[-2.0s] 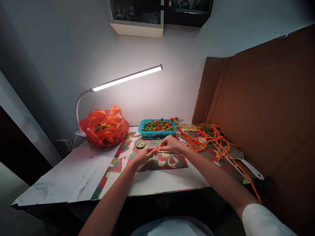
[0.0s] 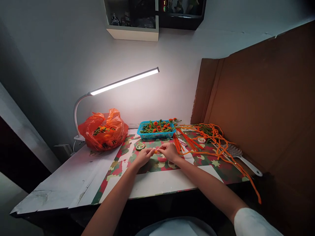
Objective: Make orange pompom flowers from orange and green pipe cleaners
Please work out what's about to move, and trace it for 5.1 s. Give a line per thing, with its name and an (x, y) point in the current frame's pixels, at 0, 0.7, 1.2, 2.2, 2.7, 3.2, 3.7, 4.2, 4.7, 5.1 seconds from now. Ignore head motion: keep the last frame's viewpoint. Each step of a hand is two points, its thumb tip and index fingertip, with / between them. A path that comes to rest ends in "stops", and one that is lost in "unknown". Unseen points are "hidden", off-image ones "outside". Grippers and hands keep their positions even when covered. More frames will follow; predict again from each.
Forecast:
thin wooden stick: (158, 151) (161, 142) (166, 156) (160, 143) (166, 151) (161, 148) (159, 137) (168, 152) (163, 152) (163, 152)
orange pipe cleaner: (157, 151) (153, 146) (159, 155) (152, 146) (157, 152) (156, 151) (152, 145) (158, 155) (158, 153) (160, 153)
left hand: (155, 149)/(152, 157) (150, 143)/(149, 150) (157, 152)/(151, 159) (149, 144)/(148, 151) (155, 149)/(150, 156) (156, 149)/(150, 156) (152, 144)/(149, 152) (155, 152)/(149, 159) (156, 152)/(151, 159) (159, 154)/(157, 160)
right hand: (157, 148)/(158, 151) (155, 148)/(155, 151) (160, 155)/(162, 156) (154, 150)/(152, 150) (159, 152)/(160, 152) (159, 146)/(161, 149) (156, 143)/(156, 147) (163, 156)/(163, 156) (158, 150)/(160, 152) (161, 150)/(162, 152)

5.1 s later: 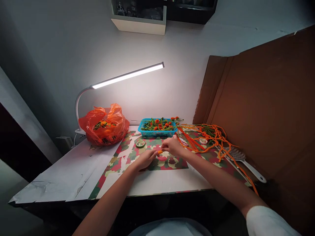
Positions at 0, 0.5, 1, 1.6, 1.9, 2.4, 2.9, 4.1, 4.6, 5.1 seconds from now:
thin wooden stick: (163, 151) (161, 147) (162, 140) (164, 156) (161, 146) (160, 139) (165, 154) (161, 141) (166, 156) (162, 147)
orange pipe cleaner: (160, 152) (159, 149) (157, 145) (161, 155) (159, 148) (155, 144) (161, 154) (155, 145) (161, 156) (159, 149)
left hand: (159, 153)/(157, 159) (160, 149)/(156, 155) (157, 143)/(153, 150) (162, 156)/(155, 161) (158, 148)/(154, 155) (153, 141)/(151, 149) (160, 154)/(153, 160) (153, 143)/(150, 151) (159, 155)/(153, 161) (158, 150)/(152, 156)
right hand: (161, 149)/(162, 150) (159, 146)/(161, 149) (158, 146)/(156, 149) (162, 155)/(166, 155) (160, 146)/(164, 150) (156, 146)/(155, 148) (162, 154)/(165, 155) (160, 149)/(159, 152) (162, 155)/(165, 155) (162, 146)/(165, 150)

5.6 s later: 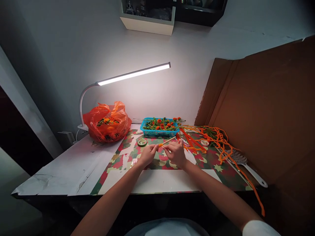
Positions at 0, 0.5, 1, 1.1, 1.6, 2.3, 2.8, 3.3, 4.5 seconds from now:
thin wooden stick: (165, 142) (169, 154) (163, 150) (162, 147) (163, 142) (163, 153) (162, 141) (163, 142) (165, 153)
orange pipe cleaner: (160, 146) (164, 154) (160, 151) (159, 148) (158, 144) (161, 153) (158, 144) (158, 145) (163, 153)
left hand: (159, 145)/(157, 152) (163, 153)/(154, 158) (160, 150)/(152, 156) (159, 147)/(151, 154) (157, 144)/(150, 152) (161, 153)/(152, 158) (158, 143)/(150, 151) (158, 144)/(152, 151) (162, 152)/(152, 157)
right hand: (164, 147)/(164, 150) (164, 155)/(165, 156) (162, 149)/(164, 152) (161, 147)/(162, 150) (161, 147)/(161, 150) (162, 152)/(166, 155) (160, 144)/(160, 147) (160, 145)/(160, 142) (166, 149)/(167, 153)

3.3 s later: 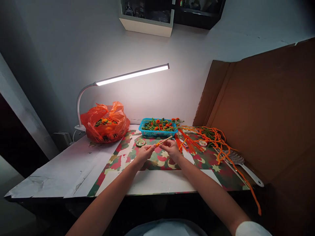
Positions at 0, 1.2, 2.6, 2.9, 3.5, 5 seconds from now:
thin wooden stick: (161, 142) (163, 153) (161, 149) (163, 158) (161, 147) (164, 156)
orange pipe cleaner: (157, 146) (162, 153) (159, 149) (161, 157) (159, 147) (162, 156)
left hand: (156, 144)/(151, 152) (160, 153)/(151, 157) (157, 148)/(149, 155) (159, 157)/(148, 160) (155, 147)/(147, 154) (158, 155)/(149, 160)
right hand: (159, 146)/(158, 143) (164, 150)/(166, 154) (162, 151)/(161, 153) (162, 156)/(165, 156) (162, 150)/(161, 151) (166, 158)/(166, 158)

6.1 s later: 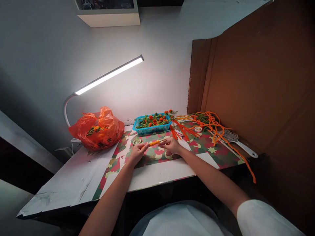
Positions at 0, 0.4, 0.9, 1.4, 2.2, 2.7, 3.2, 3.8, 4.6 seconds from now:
thin wooden stick: (157, 142) (159, 149) (159, 150) (155, 139) (157, 146) (154, 140) (156, 144) (157, 146) (156, 141)
orange pipe cleaner: (155, 143) (158, 149) (158, 150) (153, 141) (156, 146) (152, 141) (155, 144) (156, 146) (156, 141)
left hand: (150, 144)/(144, 152) (154, 149)/(146, 155) (154, 150)/(146, 156) unknown
right hand: (158, 146)/(157, 146) (162, 147)/(164, 146) (161, 147)/(164, 146) (158, 142)/(158, 144) (161, 142)/(163, 144) (159, 142)/(157, 141) (161, 147)/(162, 147) (161, 142)/(163, 144) (160, 140)/(159, 141)

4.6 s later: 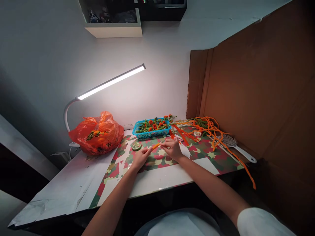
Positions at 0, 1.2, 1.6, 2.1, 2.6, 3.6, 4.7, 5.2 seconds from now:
thin wooden stick: (156, 146) (154, 146) (155, 146) (155, 148) (158, 157) (154, 145) (158, 155) (156, 149)
orange pipe cleaner: (156, 146) (154, 146) (154, 146) (155, 148) (159, 157) (154, 145) (159, 155) (157, 149)
left hand: (152, 148)/(149, 157) (150, 147)/(144, 156) (151, 147)/(144, 156) (152, 149)/(146, 157) (154, 156)/(146, 162) (151, 147)/(144, 156) (153, 154)/(146, 160) (152, 150)/(147, 158)
right hand: (160, 145)/(159, 146) (157, 145)/(158, 145) (159, 145)/(161, 144) (158, 149)/(157, 149) (164, 157)/(164, 158) (157, 145)/(157, 146) (162, 154)/(164, 154) (161, 148)/(161, 151)

